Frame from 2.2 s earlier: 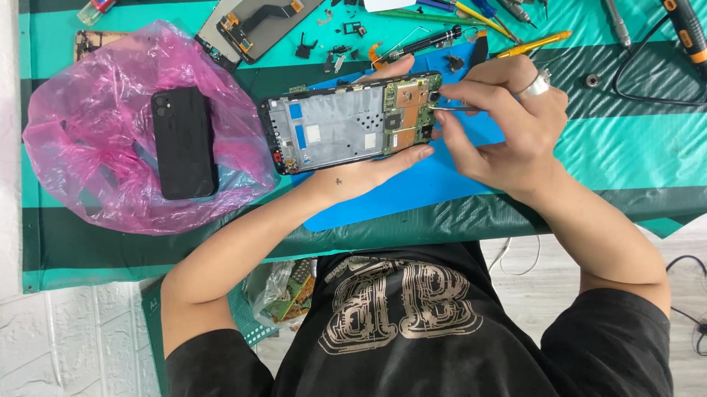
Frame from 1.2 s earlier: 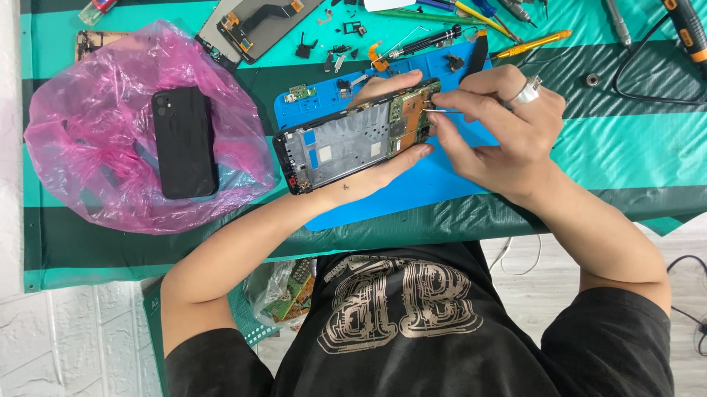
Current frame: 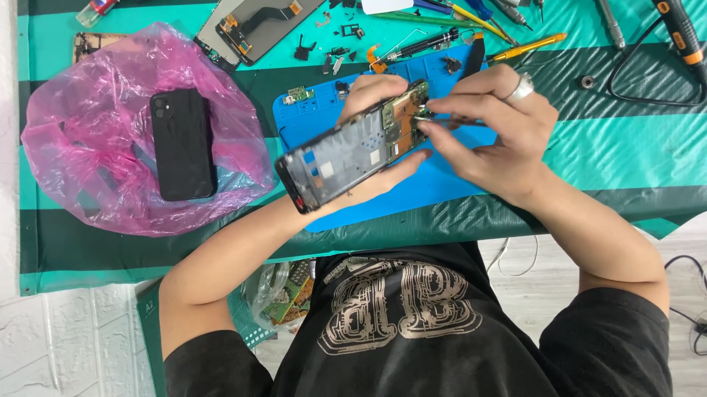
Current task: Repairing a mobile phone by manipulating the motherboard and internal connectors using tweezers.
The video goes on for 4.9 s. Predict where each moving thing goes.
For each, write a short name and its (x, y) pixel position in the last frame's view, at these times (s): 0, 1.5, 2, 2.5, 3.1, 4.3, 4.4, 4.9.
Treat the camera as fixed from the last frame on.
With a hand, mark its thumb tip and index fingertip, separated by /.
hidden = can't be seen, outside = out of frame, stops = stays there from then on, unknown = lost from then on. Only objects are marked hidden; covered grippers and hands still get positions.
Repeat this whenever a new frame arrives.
opened phone frame with motherboard: (353, 148) (402, 119) (407, 128) (407, 127) (411, 136) stops
metal tweezers: (451, 120) (487, 95) (437, 107) (435, 102) (426, 103) stops
left hand: (426, 146)/(400, 90) (382, 101)/(428, 88) (395, 119)/(420, 78) (394, 116)/(414, 76) (395, 128)/(402, 79) (397, 130)/(405, 81) stops
right hand: (421, 117)/(435, 107) (463, 92)/(471, 27) (426, 113)/(432, 89) (426, 102)/(433, 89) (423, 100)/(428, 87) (423, 103)/(427, 93) (423, 102)/(426, 94) (430, 107)/(429, 100)

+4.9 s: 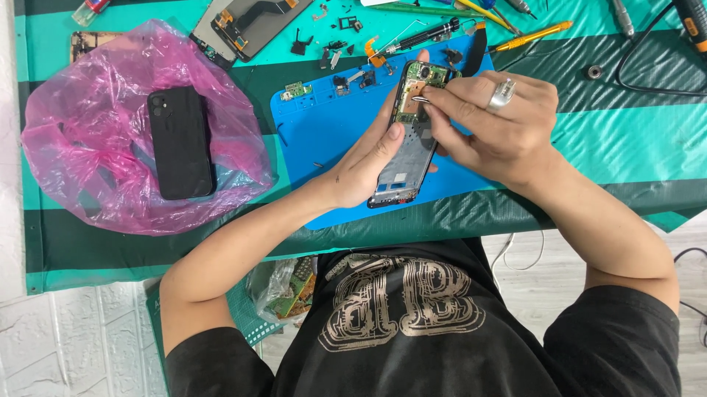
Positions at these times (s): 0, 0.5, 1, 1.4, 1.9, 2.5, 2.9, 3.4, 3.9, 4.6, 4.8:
opened phone frame with motherboard: (409, 135) (408, 133) (409, 133) (411, 135) (414, 133) (409, 134) (416, 133) (417, 120) (423, 110) stops
metal tweezers: (425, 101) (429, 100) (424, 100) (429, 103) (434, 100) (443, 112) (438, 115) (430, 117) (429, 130) (437, 131) (441, 128)
left hand: (397, 128)/(407, 79) (394, 127)/(403, 77) (397, 128)/(403, 76) (398, 131)/(408, 76) (406, 136)/(410, 64) (427, 150)/(414, 65) (412, 142)/(414, 78) (407, 139)/(394, 85) (423, 138)/(409, 77) (423, 136)/(416, 88) (420, 135)/(413, 87)
right hand: (427, 102)/(426, 95) (428, 99)/(428, 88) (425, 101)/(424, 92) (428, 102)/(428, 94) (428, 98)/(431, 91) (432, 102)/(431, 87) (424, 106)/(424, 97) (424, 110)/(423, 104) (417, 129)/(418, 116) (416, 121)/(422, 122) (420, 119)/(425, 121)

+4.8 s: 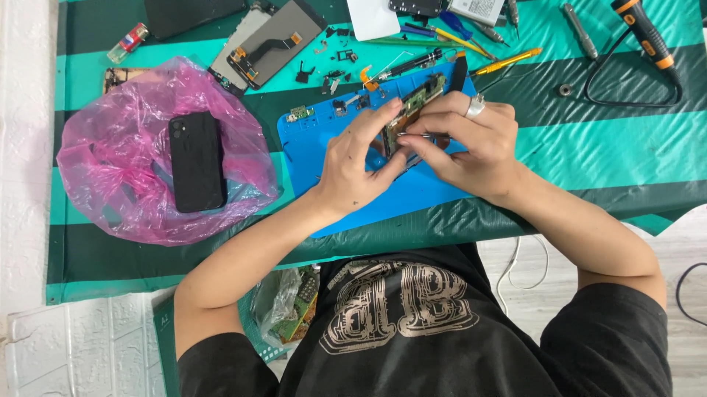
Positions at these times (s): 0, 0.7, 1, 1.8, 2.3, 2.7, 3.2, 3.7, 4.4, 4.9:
opened phone frame with motherboard: (411, 122) (406, 124) (404, 128) (398, 135) stops
metal tweezers: (422, 136) (427, 125) (420, 123) (410, 126) stops
left hand: (408, 146)/(396, 102) (389, 128)/(371, 80) (392, 131)/(376, 82) (391, 133)/(379, 86) stops
right hand: (404, 129)/(408, 130) (402, 125)/(421, 110) (410, 120)/(414, 107) (411, 123)/(408, 109) (413, 121)/(403, 108) (413, 127)/(403, 112) stops

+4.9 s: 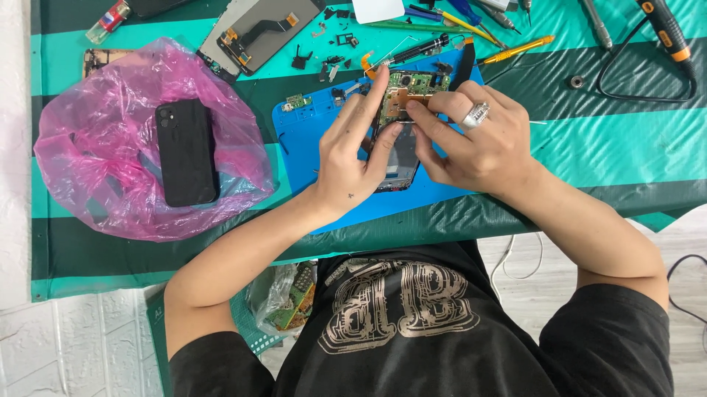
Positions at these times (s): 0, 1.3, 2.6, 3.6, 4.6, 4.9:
opened phone frame with motherboard: (405, 130) (408, 132) (412, 82) (416, 96) (433, 91) (432, 88)
metal tweezers: (415, 122) (426, 127) (432, 121) (429, 123) (427, 137) (426, 136)
left hand: (397, 124)/(381, 76) (402, 131)/(391, 84) (385, 110)/(352, 82) (392, 124)/(386, 86) (374, 120)/(371, 89) (372, 124)/(369, 95)
right hand: (418, 120)/(410, 104) (420, 124)/(416, 113) (410, 129)/(419, 108) (414, 134)/(425, 50) (410, 121)/(406, 123) (412, 123)/(415, 125)

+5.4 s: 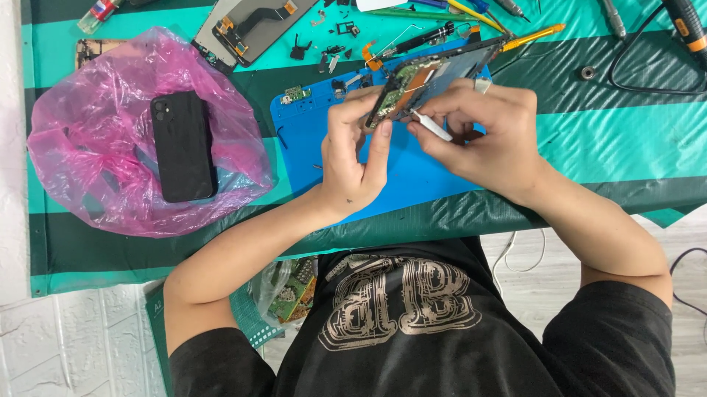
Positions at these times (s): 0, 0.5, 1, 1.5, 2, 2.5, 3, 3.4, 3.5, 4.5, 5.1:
opened phone frame with motherboard: (431, 79) (431, 80) (429, 75) (431, 78) (430, 80) (430, 78) (428, 78) (427, 72) (426, 72) (420, 68) (422, 67)
metal tweezers: (435, 128) (429, 128) (431, 109) (418, 112) (417, 111) (425, 108) (423, 113) (412, 118) stops
left hand: (381, 125)/(378, 103) (373, 122)/(365, 95) (375, 116)/(364, 94) (380, 120)/(369, 102) (382, 121)/(371, 101) (380, 118)/(369, 101) (376, 120)/(352, 99) (389, 120)/(375, 65) (388, 120)/(375, 65) (386, 124)/(376, 81) (390, 122)/(384, 94)
right hand: (419, 117)/(423, 120) (410, 125)/(410, 118) (410, 118)/(420, 98) (412, 117)/(415, 100) (412, 111)/(416, 101) (413, 105)/(423, 98) (411, 115)/(415, 99) (406, 124)/(411, 113) (407, 124)/(411, 113) (413, 113)/(421, 106) (407, 114)/(414, 104)

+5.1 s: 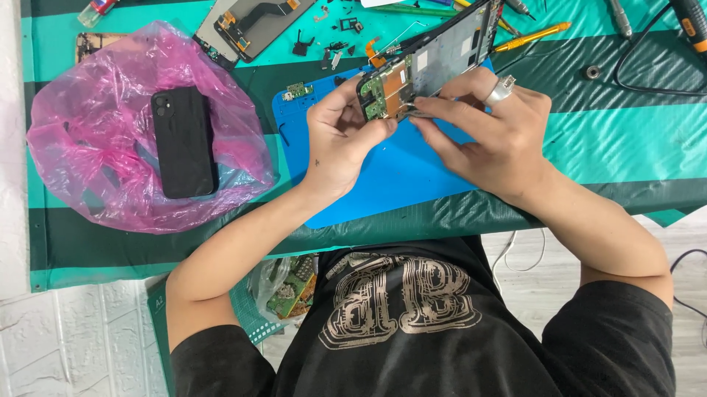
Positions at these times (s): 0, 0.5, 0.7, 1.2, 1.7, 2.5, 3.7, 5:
opened phone frame with motherboard: (428, 64) (440, 74) (443, 73) (434, 76) (434, 75) (431, 75) (413, 59) (409, 118)
metal tweezers: (420, 111) (413, 118) (425, 118) (421, 118) (415, 119) (444, 123) (453, 118) (425, 100)
left hand: (394, 120)/(389, 91) (400, 117)/(376, 104) (402, 119)/(386, 67) (391, 113)/(372, 69) (392, 108)/(367, 58) (389, 113)/(381, 87) (377, 94)/(355, 56) (387, 106)/(394, 99)
right hand: (412, 112)/(419, 102) (417, 107)/(420, 114) (422, 109)/(425, 109) (417, 122)/(418, 111) (416, 123)/(412, 113) (406, 124)/(414, 107) (416, 113)/(425, 108) (424, 101)/(429, 98)

